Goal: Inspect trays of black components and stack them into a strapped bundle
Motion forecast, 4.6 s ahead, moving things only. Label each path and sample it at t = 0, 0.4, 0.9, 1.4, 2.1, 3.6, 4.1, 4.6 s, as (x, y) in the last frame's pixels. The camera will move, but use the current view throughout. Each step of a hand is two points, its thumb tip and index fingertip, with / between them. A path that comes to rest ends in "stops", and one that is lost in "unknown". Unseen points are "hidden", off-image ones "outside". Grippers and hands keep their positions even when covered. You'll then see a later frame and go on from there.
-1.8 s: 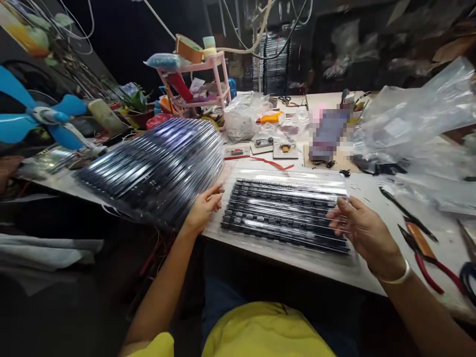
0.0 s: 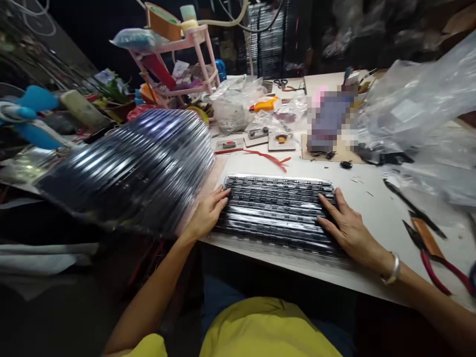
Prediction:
left hand: (227, 200)/(229, 190) (247, 209)/(244, 189) (261, 216)/(255, 188) (277, 202)/(260, 191) (266, 214)/(263, 189) (333, 247)/(315, 200) (328, 234)/(319, 202) (325, 252)/(320, 206)
right hand: (320, 218)/(320, 196) (306, 218)/(303, 199) (292, 239)/(285, 212) (293, 238)/(285, 211) (294, 203)/(292, 181) (318, 260)/(340, 226) (324, 257)/(338, 226) (339, 268)/(351, 236)

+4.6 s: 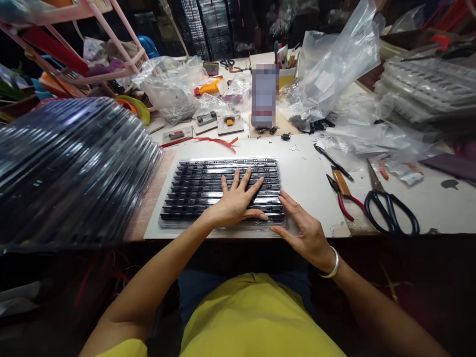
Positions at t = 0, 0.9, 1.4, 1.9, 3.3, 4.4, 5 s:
clear tray of black components: (222, 192) (229, 216) (231, 229) (228, 203) (226, 196) (229, 199) (228, 194)
clear ribbed plastic lid: (222, 191) (228, 215) (230, 229) (229, 201) (226, 194) (229, 197) (227, 192)
left hand: (267, 216)/(262, 178) (170, 221)/(176, 204) (158, 246)/(164, 223) (165, 182)/(168, 194) (167, 194)/(179, 186) (200, 203)/(197, 183) (205, 216)/(201, 186)
right hand: (275, 225)/(278, 195) (290, 240)/(280, 221) (308, 229)/(286, 215) (273, 172)/(279, 182) (239, 228)/(232, 196) (252, 198)/(251, 178) (242, 213)/(241, 191)

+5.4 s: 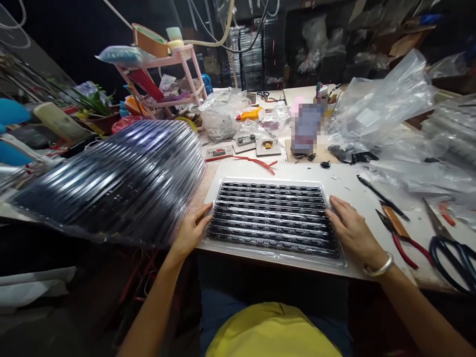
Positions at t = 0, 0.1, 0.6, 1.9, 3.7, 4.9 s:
clear ribbed plastic lid: (271, 214) (272, 216) (276, 214) (346, 152) (338, 164) (278, 216)
left hand: (213, 215)/(213, 202) (213, 216)/(214, 203) (201, 212)/(210, 202) (216, 185)/(228, 186) (198, 222)/(209, 223) (206, 224)/(209, 215)
right hand: (327, 209)/(326, 197) (324, 208)/(324, 196) (332, 202)/(337, 177) (393, 209)/(384, 195) (388, 206)/(378, 196) (329, 209)/(335, 194)

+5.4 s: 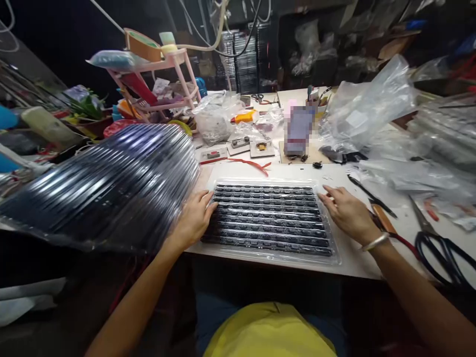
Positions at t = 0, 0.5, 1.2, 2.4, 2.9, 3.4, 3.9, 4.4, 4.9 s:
clear tray of black components: (268, 219) (264, 218) (262, 218) (263, 209) (264, 217) (266, 221) (267, 220) stops
left hand: (215, 203)/(215, 193) (242, 211)/(234, 192) (248, 214)/(242, 192) (199, 196)/(210, 192) (218, 198)/(213, 200) (269, 211)/(257, 187) (255, 210)/(249, 189) (241, 207)/(232, 189) (259, 237)/(254, 200)
right hand: (319, 195)/(320, 188) (309, 201)/(308, 191) (276, 224)/(274, 197) (363, 205)/(353, 207) (307, 203)/(312, 200) (270, 203)/(269, 189) (274, 213)/(272, 189) (265, 230)/(269, 202) (262, 239)/(269, 203)

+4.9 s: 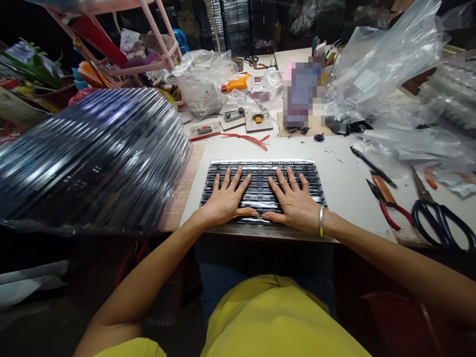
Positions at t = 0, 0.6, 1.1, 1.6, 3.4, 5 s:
clear tray of black components: (263, 193) (259, 197) (329, 245) (400, 295) (396, 289) hidden
clear ribbed plastic lid: (263, 193) (259, 197) (329, 245) (400, 295) (396, 289) hidden
left hand: (258, 214)/(251, 177) (218, 186)/(219, 173) unknown
right hand: (260, 215)/(267, 179) (307, 204)/(300, 188) (408, 321)/(379, 276) (475, 296)/(461, 290) (454, 281)/(467, 287) (261, 203)/(247, 195)

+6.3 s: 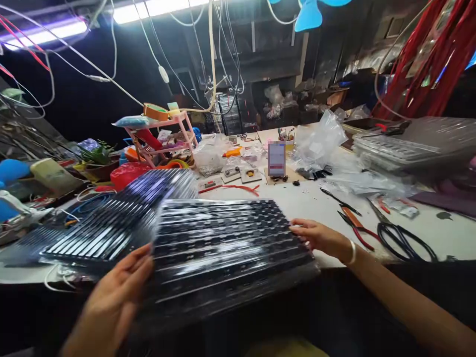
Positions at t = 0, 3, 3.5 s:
clear tray of black components: (227, 253) (260, 239) (260, 239)

